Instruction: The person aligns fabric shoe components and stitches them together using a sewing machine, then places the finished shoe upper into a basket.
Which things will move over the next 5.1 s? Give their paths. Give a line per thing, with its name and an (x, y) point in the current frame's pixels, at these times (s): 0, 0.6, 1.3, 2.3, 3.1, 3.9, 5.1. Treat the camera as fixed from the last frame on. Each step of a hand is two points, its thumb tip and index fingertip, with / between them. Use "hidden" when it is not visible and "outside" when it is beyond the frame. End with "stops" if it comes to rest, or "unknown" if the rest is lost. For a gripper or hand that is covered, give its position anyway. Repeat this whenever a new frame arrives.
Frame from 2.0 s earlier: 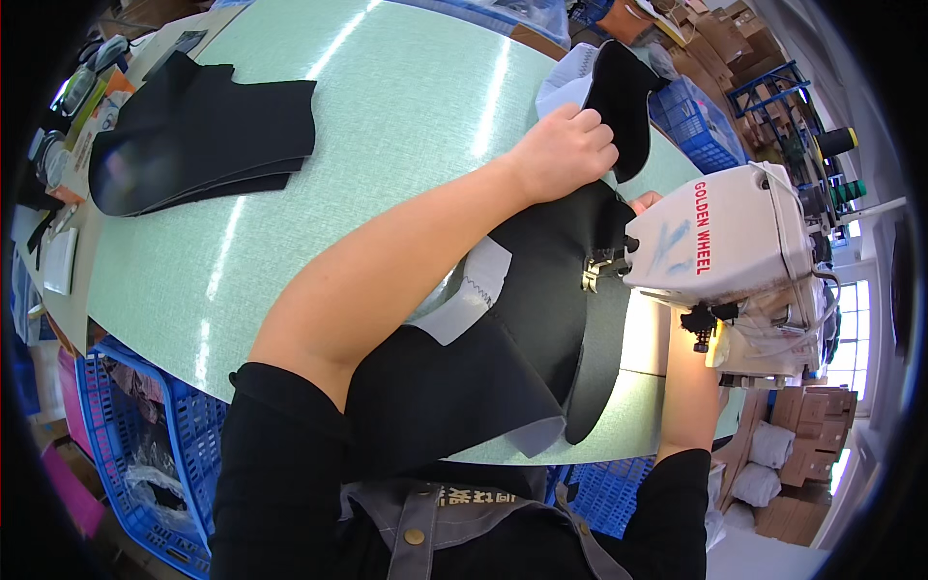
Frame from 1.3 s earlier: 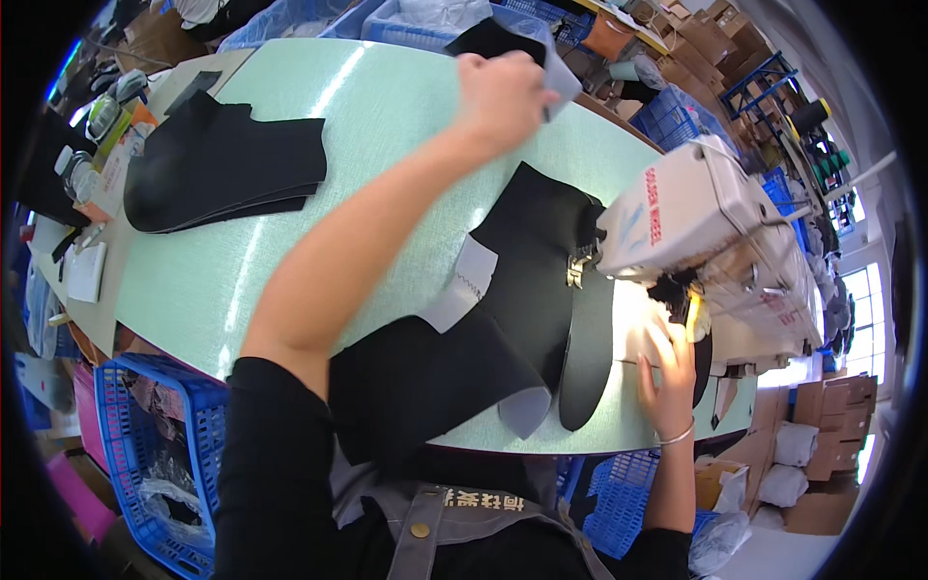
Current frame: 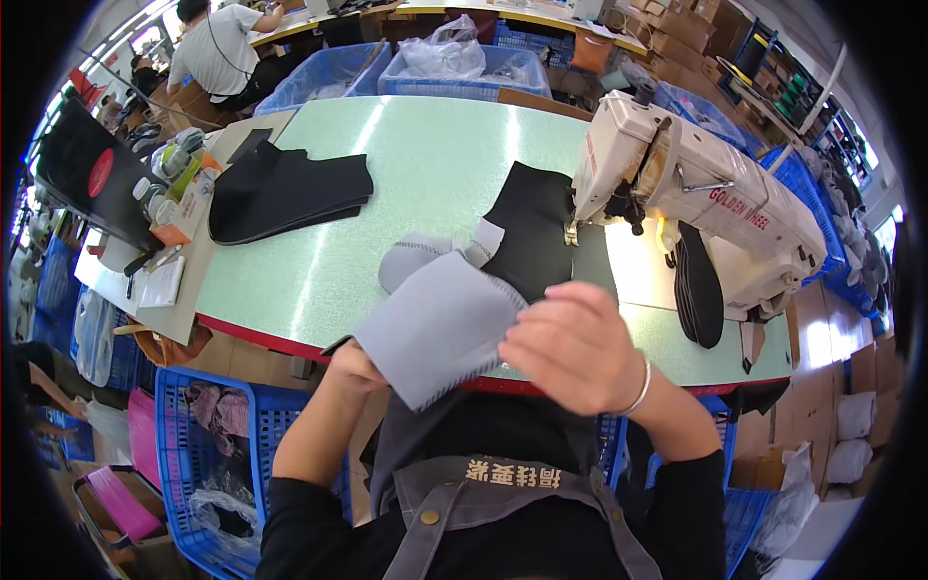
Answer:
grey and black stitched fabric bootie: (432, 322) (424, 347) (488, 399) (785, 294) hidden hidden hidden
black fabric shoe upper with grey lining: (525, 239) (525, 239) (525, 239) (515, 276) (510, 256) (516, 239) (516, 229)
black fabric sole piece: (594, 268) (594, 268) (594, 268) (594, 268) (592, 306) (598, 281) (593, 270)
left hand: (396, 355)/(438, 288) (415, 249)/(443, 242) (495, 403)/(505, 388) (533, 288)/(534, 251) (523, 330)/(569, 270) (520, 354)/(559, 293) (513, 321)/(560, 278)
right hand: (514, 364)/(512, 353) (455, 457)/(445, 441) (574, 399)/(602, 389) (812, 328)/(819, 319) (578, 298)/(580, 257) (576, 307)/(581, 256) (578, 295)/(580, 249)

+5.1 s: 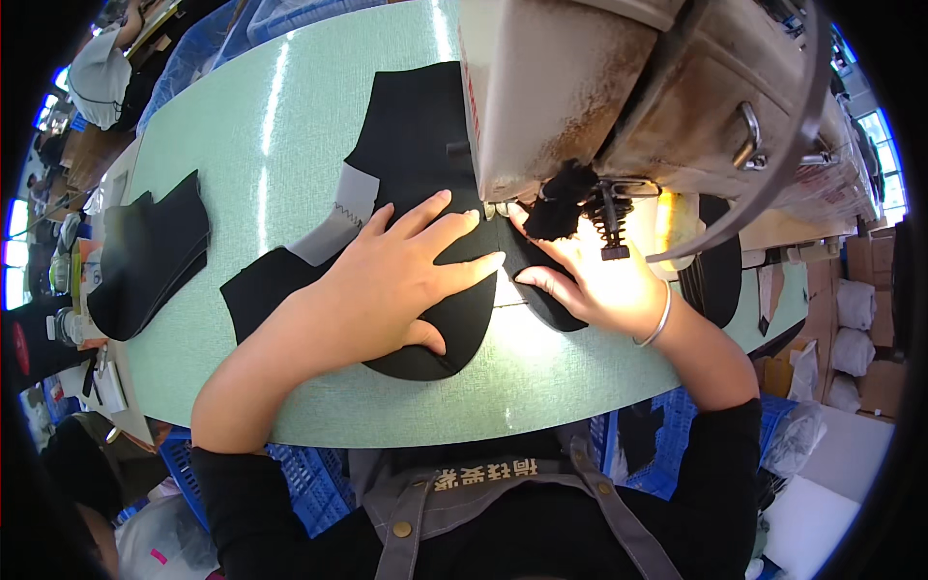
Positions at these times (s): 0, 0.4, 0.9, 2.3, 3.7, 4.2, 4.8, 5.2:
black fabric shoe upper with grey lining: (399, 210) (401, 213) (390, 208) (373, 171) (374, 177) (372, 176) (374, 187) (375, 177)
black fabric sole piece: (534, 264) (534, 253) (533, 246) (519, 220) stops
left hand: (433, 341)/(488, 264) (437, 370)/(456, 347) (461, 341)/(461, 336) (466, 257)/(473, 251) (477, 258)/(482, 244) (477, 255)/(483, 241) (451, 269)/(465, 261) (463, 252)/(468, 239)
right hand: (522, 280)/(512, 213) (539, 268)/(516, 233) (553, 253)/(521, 232) (568, 242)/(552, 232) (539, 258)/(521, 227) (540, 252)/(513, 232) (563, 240)/(563, 238) (553, 233)/(544, 218)

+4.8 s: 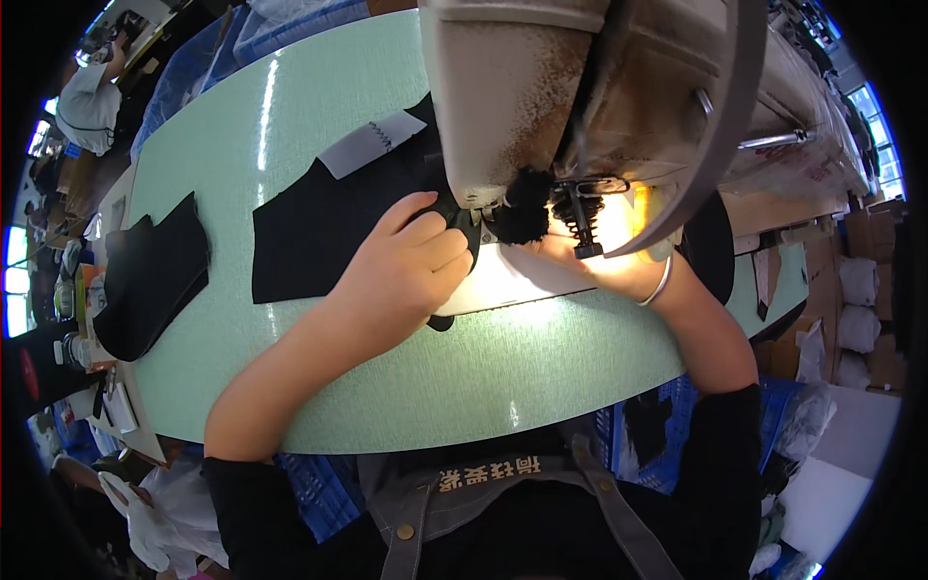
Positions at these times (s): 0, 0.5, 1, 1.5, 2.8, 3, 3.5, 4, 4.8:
black fabric shoe upper with grey lining: (362, 200) (363, 191) (364, 212) (368, 226) (376, 212) (377, 215) (390, 211) (398, 196) (403, 200)
black fabric sole piece: (505, 225) (506, 222) (500, 223) (503, 226) (507, 221) (508, 224) (523, 215) (529, 215) (527, 237)
left hand: (443, 275)/(456, 267) (453, 257)/(457, 245) (458, 269)/(455, 268) (448, 284)/(445, 284) (456, 277)/(460, 267) (460, 283)/(469, 267) (336, 300)/(354, 270) (382, 306)/(386, 308) (435, 274)/(456, 245)
right hand: (553, 240)/(552, 238) (543, 234)/(532, 219) (530, 260)/(509, 241) (545, 259)/(522, 243) (539, 252)/(514, 228) (535, 259)/(512, 240) (591, 243)/(571, 218) (571, 228)/(556, 226) (544, 248)/(528, 234)

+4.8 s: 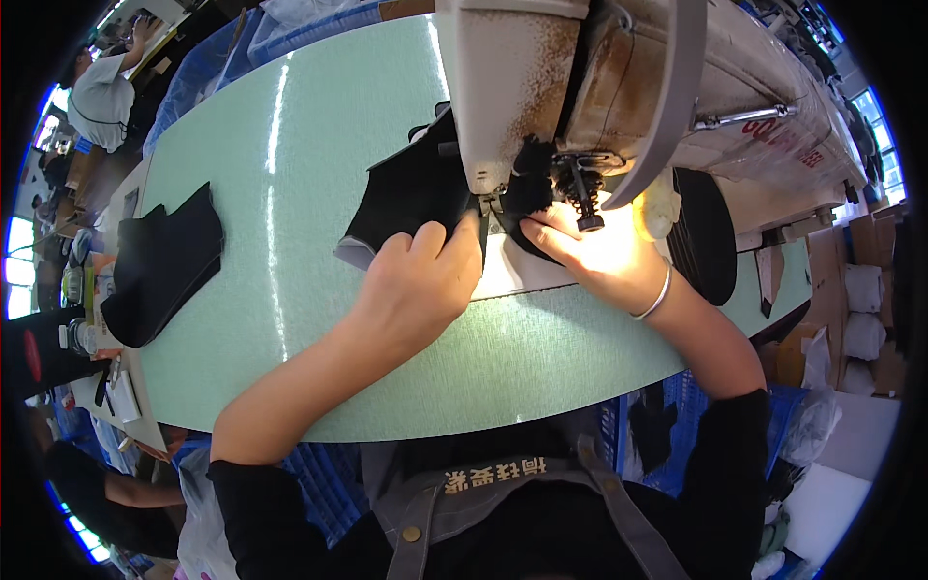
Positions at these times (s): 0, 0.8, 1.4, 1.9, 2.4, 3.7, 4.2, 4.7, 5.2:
black fabric shoe upper with grey lining: (418, 196) (431, 200) (430, 196) (430, 196) (431, 195) (442, 182) (429, 157) (424, 145) (444, 167)
black fabric sole piece: (536, 235) (537, 235) (566, 233) (562, 223) (554, 225) (538, 225) (526, 215) (524, 204) (526, 215)
left hand: (447, 268)/(467, 240) (471, 269)/(481, 253) (470, 297)/(479, 281) (475, 284)/(485, 265) (445, 310)/(451, 295) (463, 289)/(487, 271) (465, 258)/(475, 253) (464, 246)/(475, 240) (466, 258)/(479, 248)
right hand: (552, 246)/(537, 231) (538, 265)/(519, 235) (532, 275)/(516, 247) (529, 272)/(520, 245) (568, 266)/(540, 236) (533, 278)/(523, 246) (534, 272)/(513, 229) (547, 246)/(525, 210) (567, 258)/(554, 246)

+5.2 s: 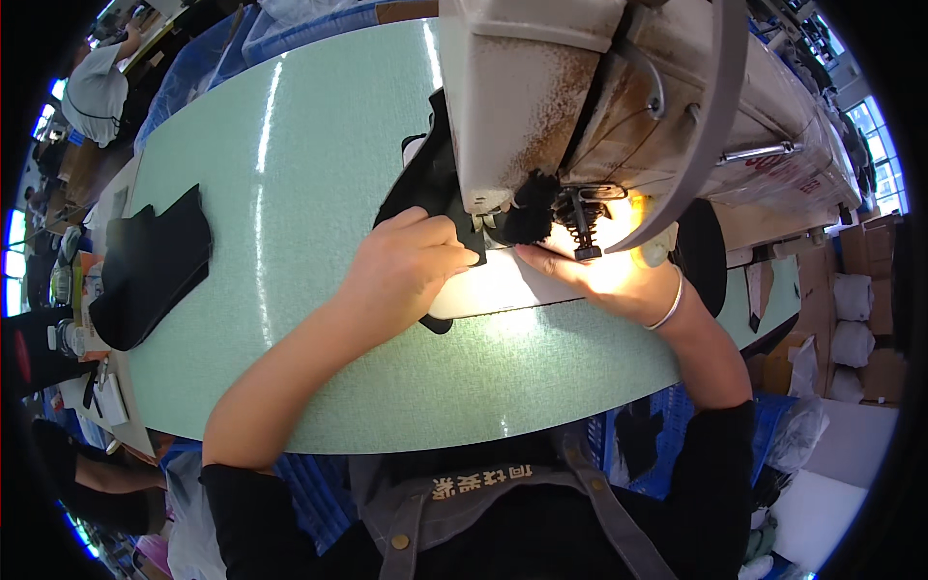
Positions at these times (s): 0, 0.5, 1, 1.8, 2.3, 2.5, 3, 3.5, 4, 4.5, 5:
black fabric shoe upper with grey lining: (432, 177) (434, 183) (432, 175) (421, 151) (419, 159) (425, 167) (438, 185) (443, 185) (439, 174) (432, 147) (430, 146)
left hand: (453, 269)/(467, 259) (451, 262)/(465, 253) (454, 249)/(461, 241) (422, 255)/(426, 252) (440, 273)/(442, 268) (443, 278)/(444, 274) (420, 289)/(449, 274) (453, 289)/(469, 272) (447, 270)/(471, 245) (445, 259)/(459, 220) (372, 247)/(381, 219)
right hand: (555, 270)/(542, 258) (536, 290)/(513, 262) (505, 293)/(477, 256) (527, 256)/(513, 234) (539, 250)/(542, 238) (531, 262)/(514, 237) (548, 263)/(526, 245) (527, 283)/(500, 256) (527, 268)/(503, 250) (533, 249)/(508, 222) (565, 244)/(557, 225)

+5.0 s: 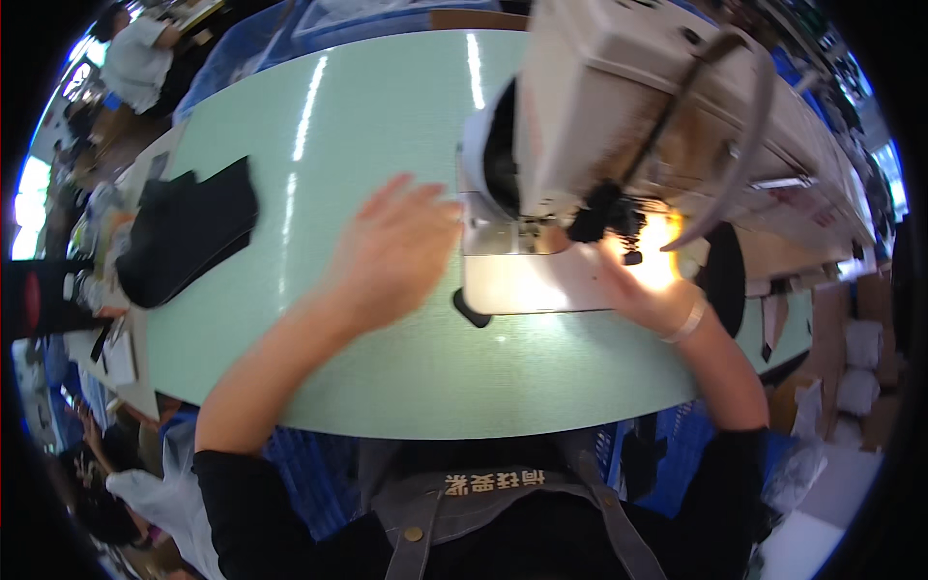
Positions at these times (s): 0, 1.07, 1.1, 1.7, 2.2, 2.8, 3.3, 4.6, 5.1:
black fabric shoe upper with grey lining: (188, 228) (159, 214) (156, 210) (387, 330) (451, 370) (458, 361) (456, 358) (455, 356) (457, 350)
black fabric sole piece: (724, 275) (706, 287) (700, 288) (626, 280) (621, 268) (620, 259) (627, 252) stops
left hand: (426, 239)/(438, 212) (171, 204)/(168, 205) (157, 206)/(155, 207) (440, 321)/(499, 258) (509, 341)/(518, 258) (520, 341)/(533, 258) (521, 331)/(526, 253) (522, 326)/(532, 248) (486, 375)/(517, 249)
right hand: (605, 259)/(601, 240) (701, 211)/(705, 204) (683, 223)/(685, 211) (593, 278)/(564, 238) (580, 282)/(557, 242) (573, 295)/(562, 257) (578, 282)/(553, 240) (584, 279)/(547, 241) (587, 268)/(561, 244)

